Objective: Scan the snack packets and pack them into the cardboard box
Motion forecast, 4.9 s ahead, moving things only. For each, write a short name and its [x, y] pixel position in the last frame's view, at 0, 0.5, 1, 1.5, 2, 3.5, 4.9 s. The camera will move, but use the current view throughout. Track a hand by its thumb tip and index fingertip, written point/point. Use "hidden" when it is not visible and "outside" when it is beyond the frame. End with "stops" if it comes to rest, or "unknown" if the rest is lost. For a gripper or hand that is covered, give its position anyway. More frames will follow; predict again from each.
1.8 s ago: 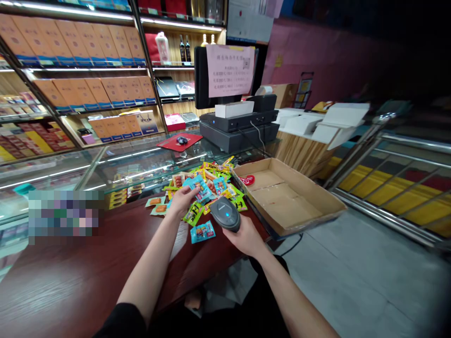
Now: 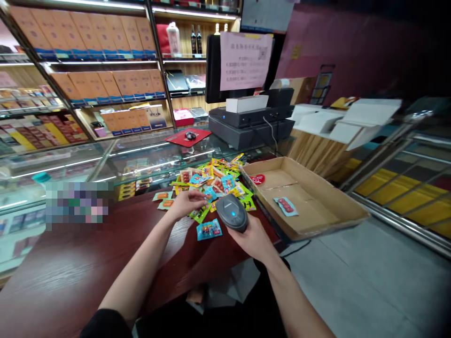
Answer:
gray barcode scanner: [232, 213] [224, 196] [206, 197] [206, 193] [273, 191] [222, 197] [208, 203]
blue snack packet: [209, 229] [209, 222] [191, 184] [190, 185] [213, 184] [297, 223] [297, 223]
green snack packet: [199, 213] [199, 213] [199, 213] [199, 213] [199, 213] [201, 211] [186, 185]
left hand: [209, 204]/[207, 199] [208, 226]/[206, 219] [190, 192]/[188, 186] [190, 192]/[189, 186] [215, 188]/[213, 182] [200, 206]/[199, 198] [179, 185]/[179, 184]
right hand: [228, 226]/[226, 218] [220, 207]/[220, 204] [206, 210]/[203, 204] [204, 206]/[204, 202] [260, 204]/[263, 209] [219, 210]/[218, 206] [207, 216]/[205, 212]

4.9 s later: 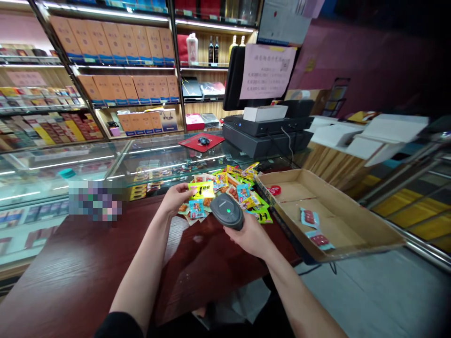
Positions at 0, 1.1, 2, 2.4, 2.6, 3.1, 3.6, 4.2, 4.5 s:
gray barcode scanner: [228, 212] [280, 214] [227, 210] [225, 211] [225, 212] [241, 212] [325, 223] [254, 208] [242, 206]
green snack packet: [202, 191] [352, 242] stops
blue snack packet: [197, 208] [197, 208] [196, 211] [195, 188] [197, 187] [207, 188] [246, 203] [301, 224] [301, 224]
left hand: [198, 191]/[196, 189] [244, 187]/[238, 184] [198, 209]/[193, 203] [198, 188]/[194, 185] [199, 186]/[196, 182] [210, 185]/[205, 182] [308, 188]/[299, 184] [219, 197]/[217, 195] [221, 205]/[219, 200]
right hand: [227, 226]/[225, 221] [275, 227]/[271, 224] [225, 224]/[225, 220] [225, 225]/[223, 220] [224, 226]/[222, 221] [240, 226]/[237, 221] [315, 233]/[313, 236] [252, 220]/[250, 216] [240, 217]/[238, 212]

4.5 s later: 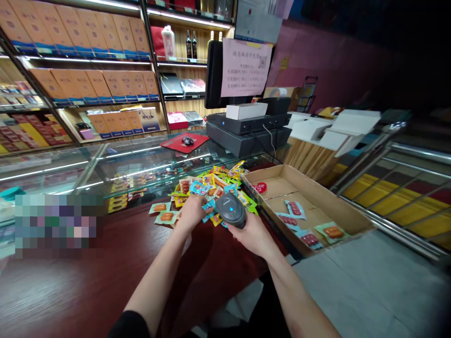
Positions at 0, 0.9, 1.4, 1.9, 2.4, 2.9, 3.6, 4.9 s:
gray barcode scanner: [231, 210] [222, 216] [256, 217] [317, 228] [233, 217] [215, 214] [217, 216] [247, 223]
blue snack packet: [208, 210] [196, 187] [215, 192] [262, 203] [315, 215] stops
green snack packet: hidden hidden hidden hidden hidden [189, 203] [193, 200] [325, 223]
left hand: [210, 209]/[207, 204] [200, 193]/[197, 186] [222, 191]/[217, 189] [298, 194]/[288, 189] [202, 202]/[197, 196] [197, 213]/[196, 205] [192, 198]/[192, 197] [208, 198]/[204, 197]
right hand: [229, 223]/[228, 217] [221, 228]/[218, 222] [252, 229]/[250, 222] [307, 237]/[301, 226] [230, 229]/[228, 220] [213, 226]/[213, 219] [216, 229]/[215, 225] [244, 237]/[241, 227]

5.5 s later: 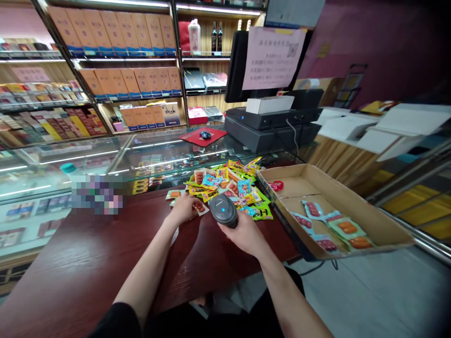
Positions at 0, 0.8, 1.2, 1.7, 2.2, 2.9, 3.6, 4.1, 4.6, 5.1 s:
gray barcode scanner: [223, 211] [225, 209] [245, 212] [288, 226] [220, 206] [234, 214] [243, 226] [247, 226] [238, 219] [212, 229]
yellow sausage snack packet: [199, 207] [203, 198] [216, 196] [326, 236] stops
green snack packet: hidden hidden hidden [189, 208] [177, 206] [211, 205] [162, 226] [142, 239] stops
left hand: [196, 211]/[201, 206] [206, 201]/[203, 198] [223, 198]/[219, 193] [278, 200]/[275, 195] [179, 212]/[189, 202] [213, 208]/[212, 201] [166, 228]/[165, 221] [185, 217]/[180, 213] [238, 233]/[238, 221] [217, 230]/[218, 221]
right hand: [220, 223]/[221, 217] [223, 223]/[222, 217] [241, 225]/[240, 218] [281, 237]/[278, 228] [218, 218]/[218, 210] [232, 228]/[229, 222] [243, 242]/[239, 232] [247, 241]/[242, 229] [237, 236]/[235, 212] [256, 187]/[245, 172]

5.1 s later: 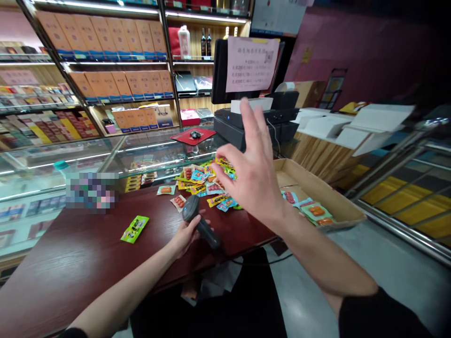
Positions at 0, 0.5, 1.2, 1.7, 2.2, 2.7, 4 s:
gray barcode scanner: [197, 217] [154, 235] [99, 253] [102, 254] [100, 254] [99, 257] [130, 223]
smartphone: [92, 192] [92, 192] [100, 190] [237, 247] [249, 265] [244, 259] [245, 257]
left hand: [201, 216]/[204, 211] [153, 236]/[165, 235] [103, 254]/[117, 246] [103, 254]/[117, 245] [102, 255]/[115, 247] [101, 256]/[114, 248] [139, 225]/[144, 225]
right hand: [219, 168]/[210, 156] [126, 195]/[129, 186] [99, 209]/[111, 194] [236, 277]/[236, 238] [256, 289]/[262, 274] [242, 275]/[254, 254] [296, 240]/[299, 225]

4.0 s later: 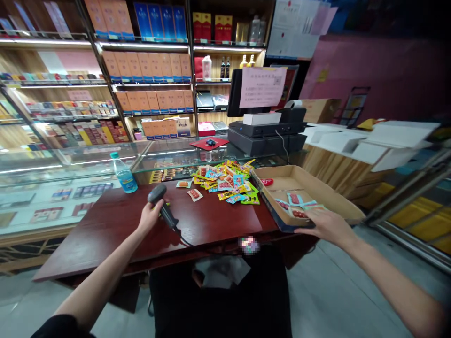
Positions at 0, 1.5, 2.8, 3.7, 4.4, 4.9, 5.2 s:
gray barcode scanner: [159, 200] [157, 252] [225, 181] [206, 173] [262, 182] [254, 185] [240, 179]
shallow cardboard box: [305, 196] [161, 196] stops
green snack packet: hidden [176, 234] [208, 179] hidden hidden hidden hidden
blue snack packet: hidden hidden hidden hidden [237, 178] [231, 172] [214, 169]
left hand: [166, 201]/[167, 205] [179, 256]/[182, 242] [206, 180]/[205, 177] [167, 178]/[164, 177] [235, 179]/[237, 174] [232, 177]/[228, 174] [215, 170]/[211, 169]
right hand: [295, 229]/[299, 218] [182, 215]/[175, 204] [223, 191]/[226, 190] [203, 182]/[206, 186] [257, 190]/[259, 190] [248, 193]/[248, 189] [236, 188]/[235, 180]

